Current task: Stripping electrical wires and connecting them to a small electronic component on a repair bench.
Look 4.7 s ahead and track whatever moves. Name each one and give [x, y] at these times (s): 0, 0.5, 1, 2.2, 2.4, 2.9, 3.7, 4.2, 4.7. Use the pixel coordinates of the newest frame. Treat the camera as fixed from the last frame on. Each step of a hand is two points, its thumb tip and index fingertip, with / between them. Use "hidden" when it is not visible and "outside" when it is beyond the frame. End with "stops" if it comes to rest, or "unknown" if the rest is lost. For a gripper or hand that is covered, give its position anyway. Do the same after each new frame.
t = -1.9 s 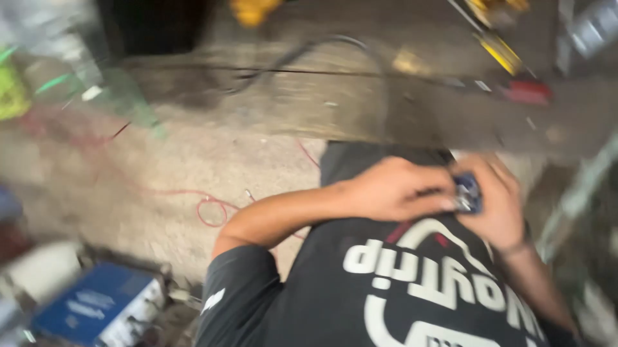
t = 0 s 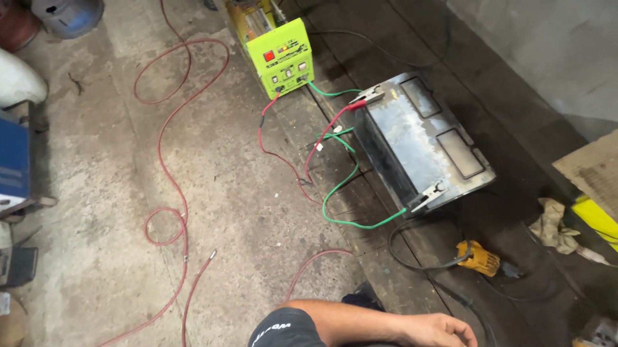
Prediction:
black power cord: [454, 294] [462, 305] [484, 329] outside outside outside outside outside outside

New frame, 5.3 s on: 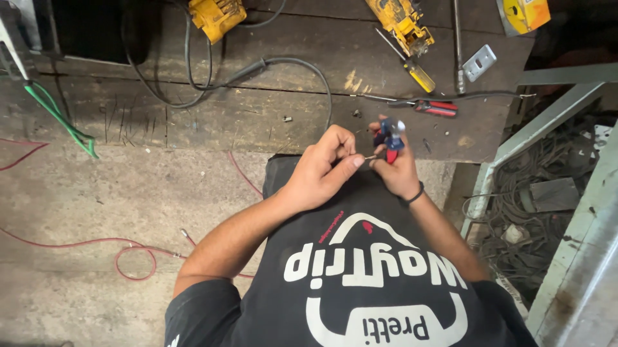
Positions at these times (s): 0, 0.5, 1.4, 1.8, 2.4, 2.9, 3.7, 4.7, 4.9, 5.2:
red and blue cutting pliers: [390, 138] [379, 154] [373, 165] [401, 165] [384, 169] [384, 172] [383, 170] [380, 190] [378, 190] [382, 185]
black power cord: [263, 64] [263, 61] [258, 62] [262, 61] [264, 61] [261, 63] [261, 62] [274, 56] stops
left hand: [357, 157]/[351, 153] [355, 155]/[365, 173] [366, 173]/[348, 192] [375, 172]/[375, 180] [373, 175]/[374, 182] [372, 180]/[373, 186] [371, 181]/[370, 187] [374, 194]/[377, 202] [377, 193]/[379, 200] [381, 192]/[385, 198]
right hand: [370, 160]/[380, 121] [371, 171]/[366, 135] [367, 173]/[358, 148] [385, 164]/[391, 150] [368, 178]/[376, 141] [368, 188]/[373, 147] [365, 174]/[375, 139] [359, 200]/[368, 178] [362, 201]/[367, 179] [370, 181]/[368, 179]

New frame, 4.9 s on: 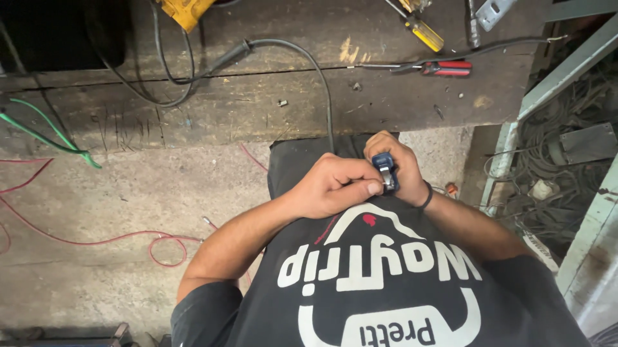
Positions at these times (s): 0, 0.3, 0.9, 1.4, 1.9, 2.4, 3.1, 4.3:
red and blue cutting pliers: [385, 172] [388, 167] [410, 104] [341, 47] stops
black power cord: [246, 45] [244, 45] [241, 50] [233, 57] [242, 53] [251, 49] stops
left hand: [379, 184]/[382, 191] [384, 183]/[388, 188] [351, 163]/[352, 156] [348, 159]/[339, 164] [363, 167]/[360, 158] [366, 148]/[362, 146] [357, 155]/[357, 148] [355, 150]/[355, 144]
right hand: [368, 187]/[372, 161] [374, 166]/[373, 162] [389, 114]/[388, 99] [359, 71]/[355, 54] [372, 157]/[375, 155] [377, 147]/[378, 153] [370, 153]/[376, 147] [371, 146]/[375, 127]

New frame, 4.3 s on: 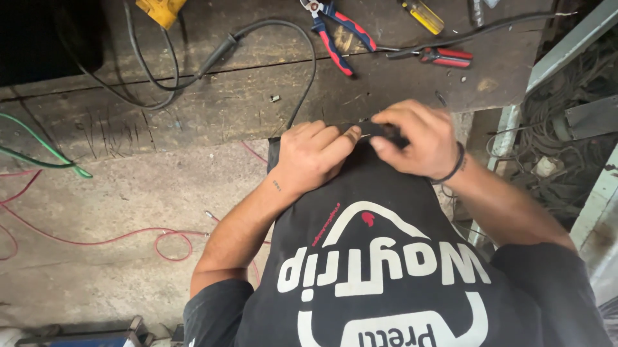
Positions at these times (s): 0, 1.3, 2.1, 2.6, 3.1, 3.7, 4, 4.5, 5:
left hand: [353, 145]/[353, 137] [345, 134]/[348, 135] [352, 145]/[358, 139] [347, 139]/[354, 136] [347, 144]/[352, 140] [348, 142]/[353, 141] [350, 139]/[357, 137] stops
right hand: [370, 139]/[373, 117] [355, 138]/[355, 128] [364, 140]/[364, 133] [367, 142]/[373, 119] [367, 135]/[364, 142] [360, 141]/[360, 139] [380, 123]/[375, 148] [364, 144]/[366, 142] [372, 136]/[380, 129]

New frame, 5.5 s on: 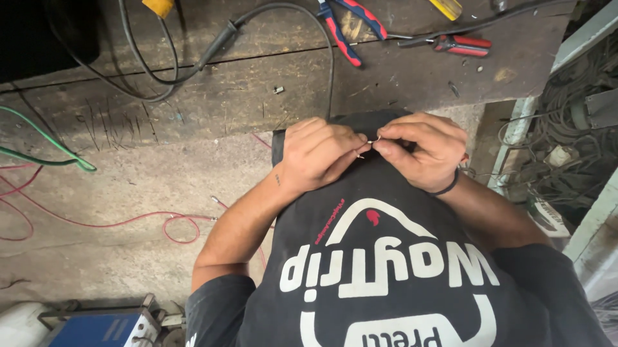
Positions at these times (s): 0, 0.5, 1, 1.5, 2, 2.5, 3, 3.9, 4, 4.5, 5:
left hand: [365, 148]/[366, 142] [365, 149]/[370, 142] [363, 149]/[370, 146] [363, 163]/[361, 159] [335, 163]/[360, 152] [359, 169]/[360, 152] [360, 164]/[360, 157] [367, 157]/[367, 151] [367, 156]/[367, 150] [372, 156]/[370, 151] [369, 159]/[370, 157]
right hand: [376, 141]/[383, 133] [375, 141]/[383, 135] [379, 149]/[384, 139] [373, 154]/[391, 164] [371, 162]/[374, 156] [381, 182]/[368, 173] [381, 156]/[390, 141] [381, 158]/[383, 151] [381, 160]/[383, 153] [381, 164]/[383, 158] [384, 166]/[390, 150]

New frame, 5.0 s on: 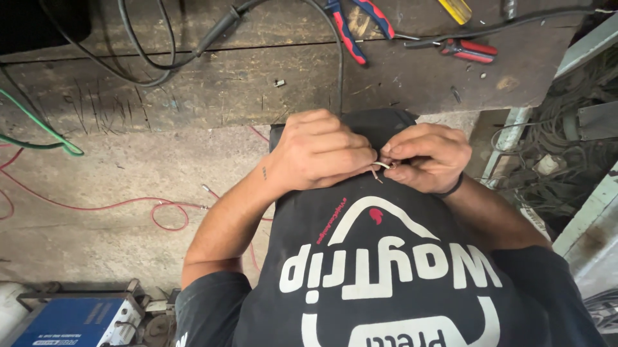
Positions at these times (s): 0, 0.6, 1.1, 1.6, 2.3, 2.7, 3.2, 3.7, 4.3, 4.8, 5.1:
black power cord: [235, 13] [233, 13] [231, 16] [216, 30] [216, 28] [234, 16] [235, 20] [237, 20] [239, 17] [244, 14] [244, 14]
left hand: [374, 164]/[374, 162] [370, 162]/[370, 157] [368, 168]/[366, 162] [366, 181]/[358, 170] [349, 176]/[362, 165] [373, 170]/[375, 158] [378, 185]/[372, 179] [373, 185]/[372, 180] [368, 197]/[373, 190] [371, 196]/[376, 187] [372, 195]/[379, 188]
right hand: [386, 170]/[392, 154] [386, 171]/[385, 154] [384, 180]/[384, 179] [380, 185]/[387, 178] [384, 179]/[387, 172] [379, 178]/[388, 172] [380, 187]/[381, 184] [387, 193]/[382, 189] [384, 189]/[390, 182] [381, 186]/[385, 181] [381, 188]/[383, 183]

